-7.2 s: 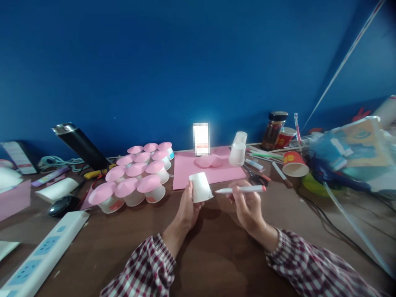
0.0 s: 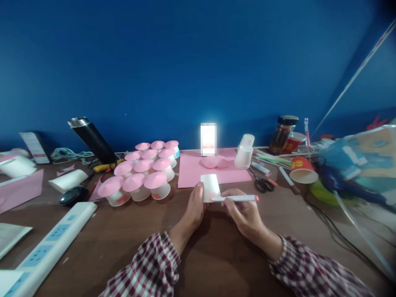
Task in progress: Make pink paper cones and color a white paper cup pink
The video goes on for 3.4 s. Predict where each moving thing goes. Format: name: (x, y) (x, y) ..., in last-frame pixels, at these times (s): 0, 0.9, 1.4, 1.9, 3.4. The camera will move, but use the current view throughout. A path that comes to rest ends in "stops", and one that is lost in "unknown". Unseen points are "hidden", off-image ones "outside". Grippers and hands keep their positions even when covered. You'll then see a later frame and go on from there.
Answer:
white marker with pink end: (236, 198) (240, 202) (243, 204) (242, 204) (240, 203)

